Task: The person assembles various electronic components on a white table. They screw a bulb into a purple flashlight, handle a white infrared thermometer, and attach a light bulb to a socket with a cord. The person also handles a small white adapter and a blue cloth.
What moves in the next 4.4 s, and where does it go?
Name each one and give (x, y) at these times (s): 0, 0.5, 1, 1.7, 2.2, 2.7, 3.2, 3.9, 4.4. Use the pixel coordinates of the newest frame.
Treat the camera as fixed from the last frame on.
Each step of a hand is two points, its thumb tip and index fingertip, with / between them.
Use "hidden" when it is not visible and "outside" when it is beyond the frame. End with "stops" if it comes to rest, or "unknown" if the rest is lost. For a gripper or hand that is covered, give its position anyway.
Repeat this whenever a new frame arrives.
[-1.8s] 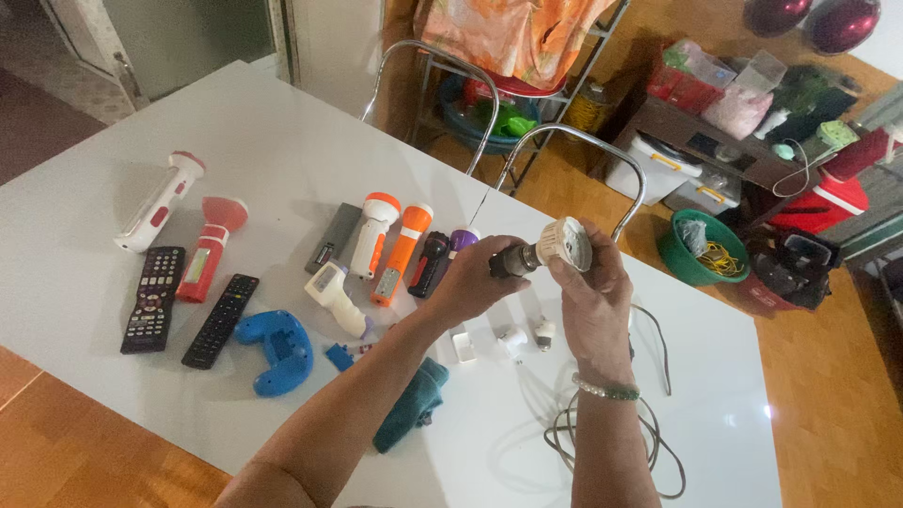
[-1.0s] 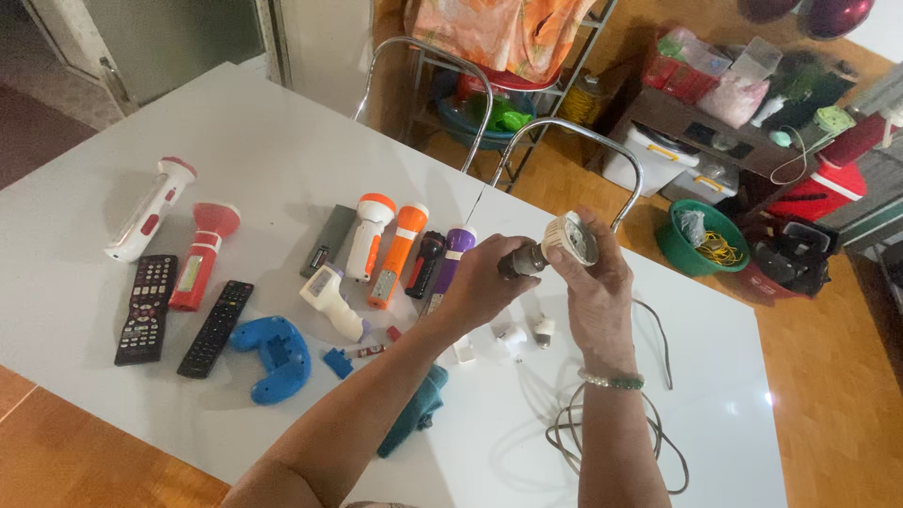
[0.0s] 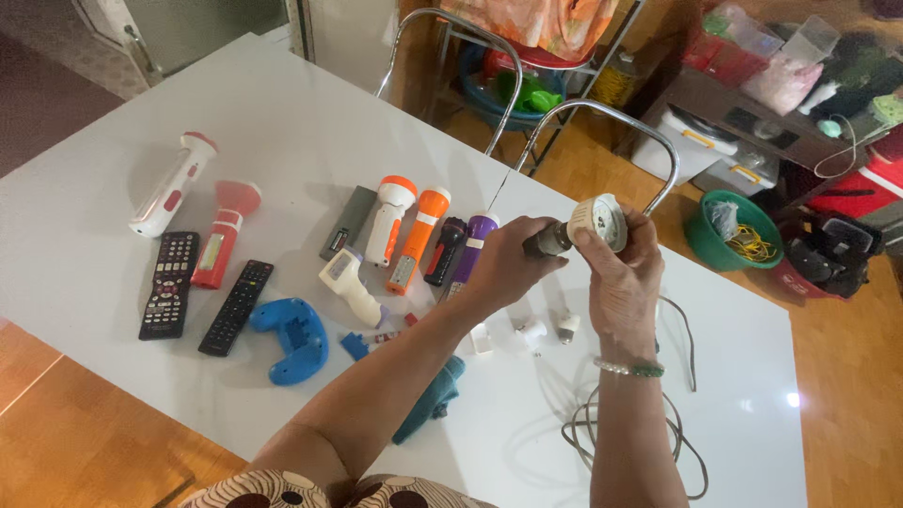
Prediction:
right hand: (587, 233)/(611, 207) (594, 236)/(605, 191) (594, 236)/(612, 206) (595, 236)/(615, 205) (594, 237)/(608, 202) (586, 234)/(605, 205) (585, 224)/(613, 211) (598, 232)/(623, 199) (605, 235)/(613, 186)

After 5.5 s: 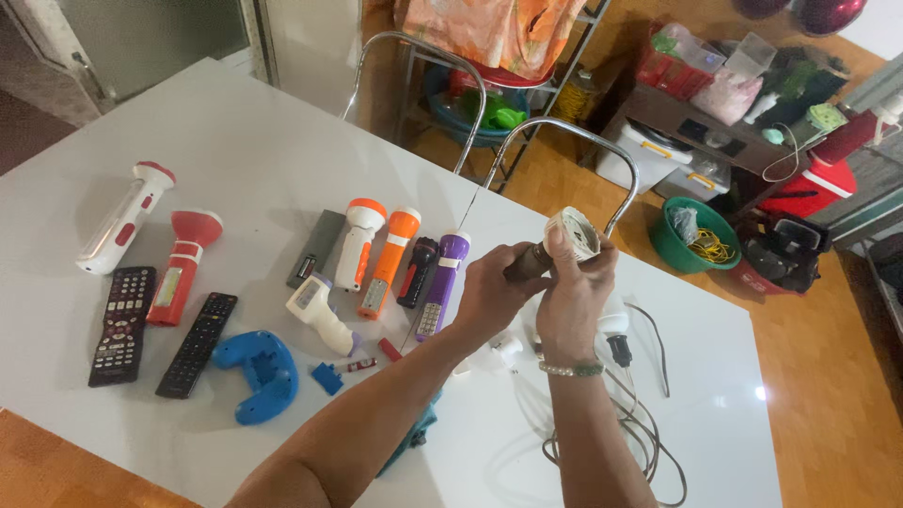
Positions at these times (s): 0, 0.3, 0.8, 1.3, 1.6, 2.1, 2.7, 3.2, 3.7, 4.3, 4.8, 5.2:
left hand: (550, 282)/(537, 251) (544, 283)/(535, 259) (537, 285)/(541, 255) (534, 285)/(539, 256) (536, 286)/(539, 258) (537, 283)/(534, 255) (540, 279)/(534, 246) (539, 280)/(541, 251) (539, 280)/(540, 271) (546, 281)/(539, 265) (545, 274)/(534, 261) (551, 274)/(550, 267)
right hand: (560, 233)/(585, 226) (558, 246)/(573, 209) (569, 247)/(562, 212) (562, 253)/(557, 218) (562, 251)/(558, 218) (561, 246)/(557, 222) (563, 247)/(576, 232) (570, 247)/(572, 204) (560, 250)/(554, 208) (563, 245)/(566, 219) (559, 239)/(573, 226) (579, 252)/(573, 207)

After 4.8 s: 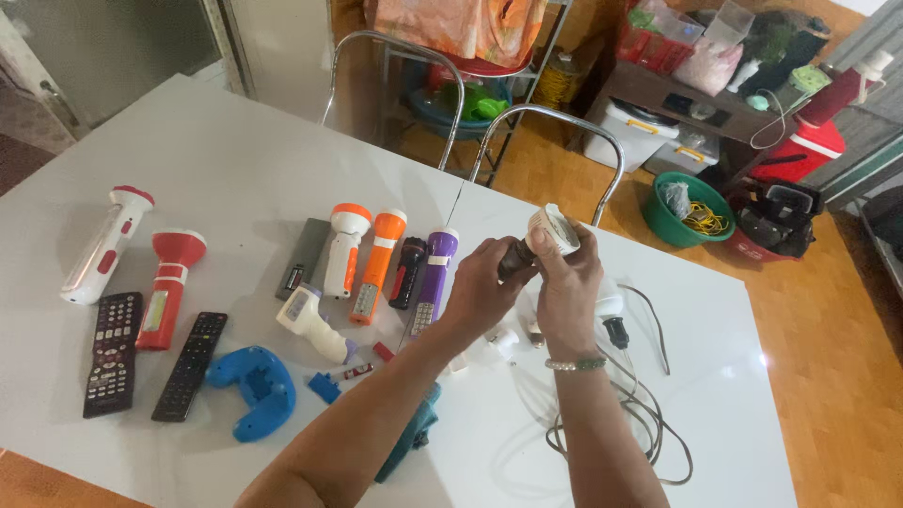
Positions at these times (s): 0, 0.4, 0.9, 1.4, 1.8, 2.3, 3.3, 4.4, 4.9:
white ribbed LED bulb without dome: (553, 231) (557, 223) (553, 219) (556, 226) (547, 221) (556, 222) (557, 230) (628, 279) (597, 259)
dark bulb socket: (516, 258) (523, 254) (514, 251) (517, 254) (511, 248) (527, 248) (522, 256) (583, 304) (559, 283)
left hand: (534, 269)/(522, 256) (539, 269)/(538, 262) (535, 264)/(530, 245) (539, 267)/(527, 245) (534, 264)/(533, 247) (543, 265)/(547, 249) (540, 274)/(544, 254) (611, 323)/(603, 295) (577, 302)/(576, 287)
right hand: (544, 234)/(558, 218) (564, 246)/(556, 200) (548, 233)/(563, 202) (544, 231)/(570, 208) (553, 237)/(562, 205) (576, 245)/(561, 193) (564, 252)/(570, 182) (635, 302)/(636, 239) (614, 286)/(605, 205)

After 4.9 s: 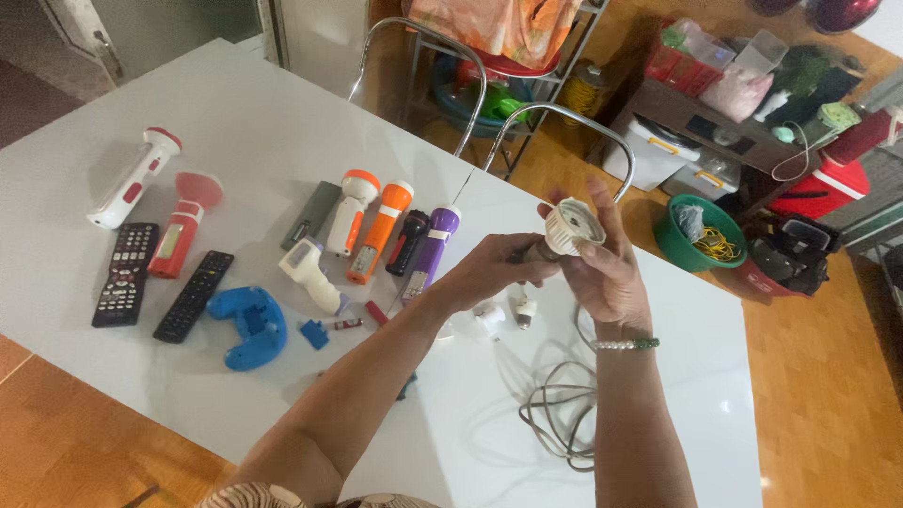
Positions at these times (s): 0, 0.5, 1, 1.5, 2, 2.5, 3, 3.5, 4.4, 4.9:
white ribbed LED bulb without dome: (574, 227) (549, 209) (544, 206) (545, 212) (545, 213) (544, 211) (550, 210) (547, 210) (549, 218) (554, 215)
dark bulb socket: (539, 253) (519, 236) (507, 231) (507, 235) (511, 235) (513, 234) (514, 233) (514, 236) stops
left hand: (553, 270)/(555, 260) (534, 252)/(541, 237) (525, 249)/(534, 230) (525, 254)/(534, 227) (524, 254)/(536, 240) (527, 253)/(535, 247) (533, 252)/(539, 236) (529, 250)/(533, 251) (535, 256)/(538, 254) (538, 256)/(541, 243)
right hand: (583, 250)/(590, 181) (552, 232)/(584, 165) (539, 225)/(577, 166) (534, 230)/(575, 174) (542, 234)/(577, 171) (554, 238)/(579, 168) (539, 223)/(582, 178) (549, 230)/(573, 176) (551, 228)/(567, 189) (550, 219)/(579, 192)

